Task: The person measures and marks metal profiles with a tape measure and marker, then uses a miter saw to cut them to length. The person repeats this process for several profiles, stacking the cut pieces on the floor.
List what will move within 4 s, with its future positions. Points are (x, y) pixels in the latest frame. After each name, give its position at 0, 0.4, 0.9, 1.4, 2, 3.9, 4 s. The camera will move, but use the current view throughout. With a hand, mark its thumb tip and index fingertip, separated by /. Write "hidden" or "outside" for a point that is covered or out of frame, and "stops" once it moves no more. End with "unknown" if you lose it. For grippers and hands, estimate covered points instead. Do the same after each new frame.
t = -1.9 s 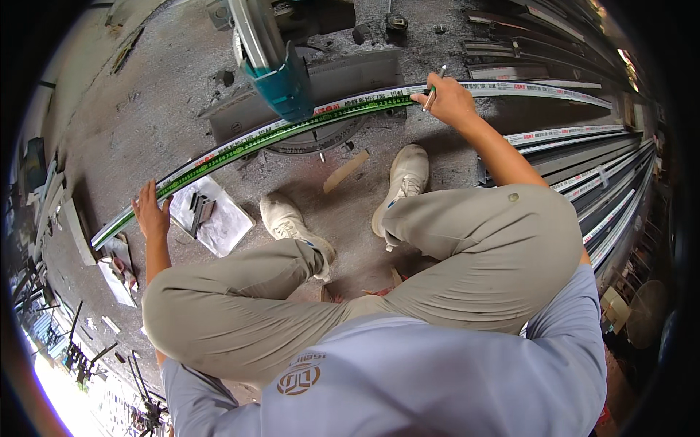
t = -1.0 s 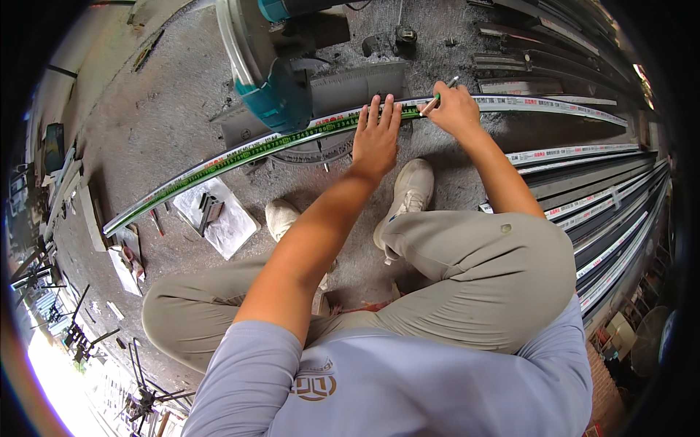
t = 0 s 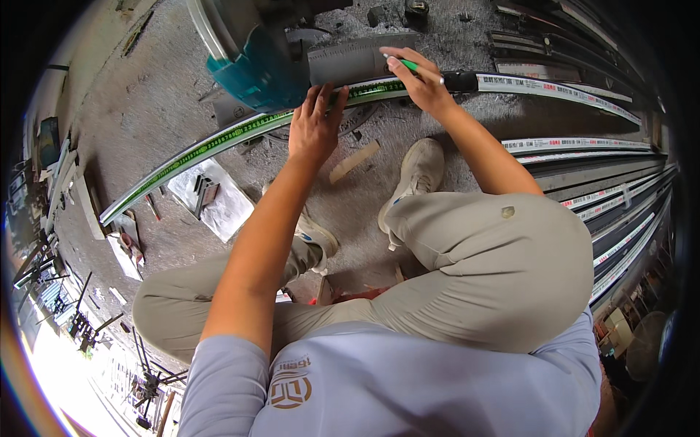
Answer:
green marking pen: (413, 68) (392, 71) (392, 66) (389, 66) (392, 65) (459, 134) (459, 134)
left hand: (335, 115)/(347, 89) (326, 114)/(349, 88) (325, 116)/(349, 88) (324, 114)/(347, 87) (325, 113)/(350, 85) (230, 145)/(213, 129) (223, 144)/(208, 130)
right hand: (392, 61)/(384, 52) (372, 84)/(372, 76) (371, 78)/(372, 76) (370, 78)/(370, 76) (372, 75)/(368, 72) (474, 94)/(471, 98) (471, 90)/(466, 96)

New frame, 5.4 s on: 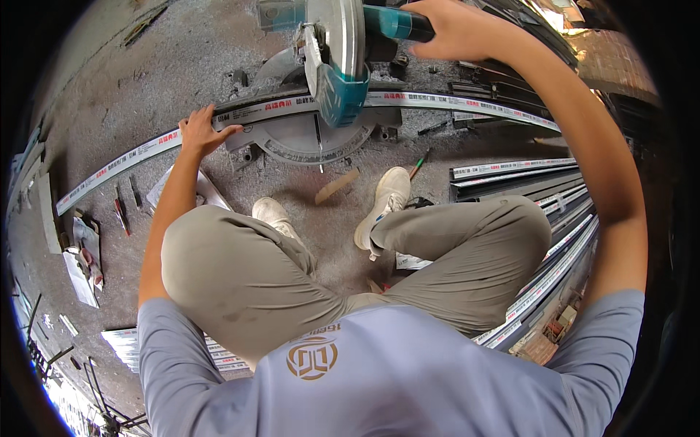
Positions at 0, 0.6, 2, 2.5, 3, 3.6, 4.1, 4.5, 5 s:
metal profile with white printed film: (295, 105) (251, 112) (247, 115) (248, 115) (249, 115) (185, 133) (179, 134) (162, 133) (153, 142)
teal and silver miter saw: (341, 66) (327, 73) hidden (331, 98) stops
left hand: (237, 131)/(209, 106) (245, 126)/(216, 110) (249, 122)/(216, 110) (250, 124)/(216, 111) (250, 123)/(216, 111) (252, 123)/(218, 109) (253, 123)/(218, 108) (264, 118)/(229, 99) (260, 119)/(224, 101)
right hand: (425, 63)/(412, 28) (419, 80)/(411, 60) unknown

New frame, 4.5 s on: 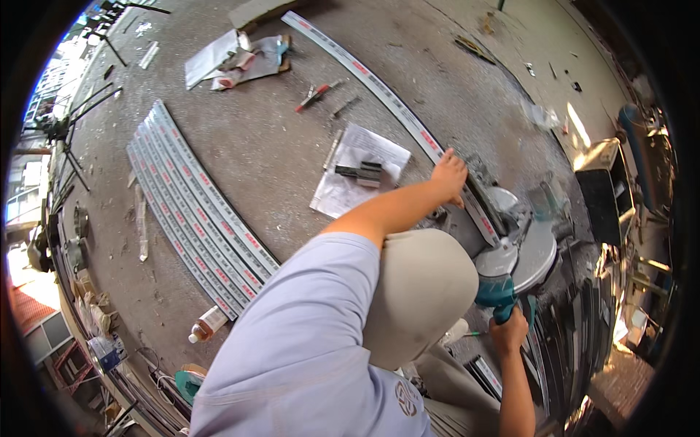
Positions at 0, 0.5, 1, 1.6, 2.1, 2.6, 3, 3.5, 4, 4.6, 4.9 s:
metal profile with white printed film: (407, 118) (394, 112) (404, 123) (276, 121) (198, 202) hidden hidden hidden hidden hidden hidden
metal profile with white printed film: hidden (515, 302) (515, 302) (515, 302) (515, 302) (515, 302) (515, 302) (515, 323) (514, 375) (520, 380) (520, 380)
teal and silver miter saw: (514, 257) (509, 252) (545, 249) (549, 236) (540, 239) stops
left hand: (459, 206)/(459, 169) (456, 203)/(455, 165) (451, 204)/(450, 166) (355, 206)/(367, 173) (238, 240)/(244, 220) (278, 253)/(289, 207) (308, 308)/(303, 235) (374, 290)/(367, 208) (350, 273)/(342, 190) (342, 314)/(372, 265) (327, 317)/(365, 282)
right hand: (497, 317)/(507, 312) (482, 310)/(496, 298) (560, 293)/(568, 287) (578, 271)/(586, 258) (589, 300)/(600, 289) (544, 337)/(550, 334) (494, 312)/(500, 312) (513, 317)/(506, 318) (513, 359)/(499, 371) (522, 369)/(516, 360) outside/(507, 420)

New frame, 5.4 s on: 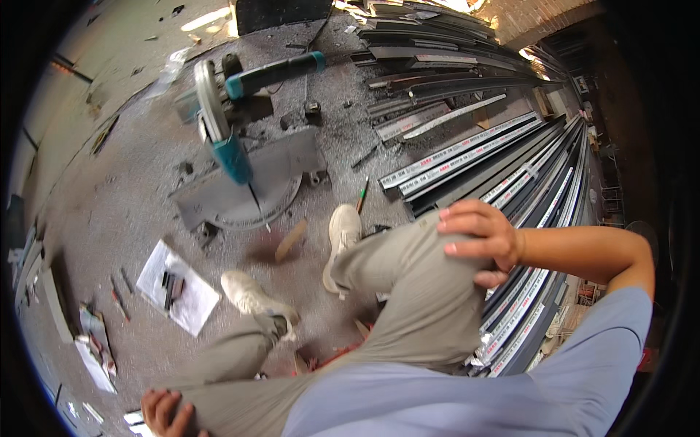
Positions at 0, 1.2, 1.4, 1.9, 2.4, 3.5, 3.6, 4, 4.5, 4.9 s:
black smartphone: hidden hidden hidden hidden hidden hidden hidden hidden (429, 366) (453, 361)
left hand: (205, 434)/(186, 407) (195, 333)/(169, 325) (217, 292)/(190, 289) (222, 279)/(197, 280) (229, 275)/(205, 273) (227, 277)/(203, 275) (227, 276)/(202, 274) (227, 278)/(203, 275) (231, 281)/(207, 278) (242, 278)/(218, 278)
right hand: (476, 275)/(450, 245) (453, 355)/(469, 309) (423, 353)/(437, 319) (421, 354)/(425, 336) (427, 364)/(426, 362) (416, 357)/(413, 350) (412, 354)/(409, 349) (426, 360)/(424, 356) (419, 378)/(428, 348) (448, 378)/(450, 350)

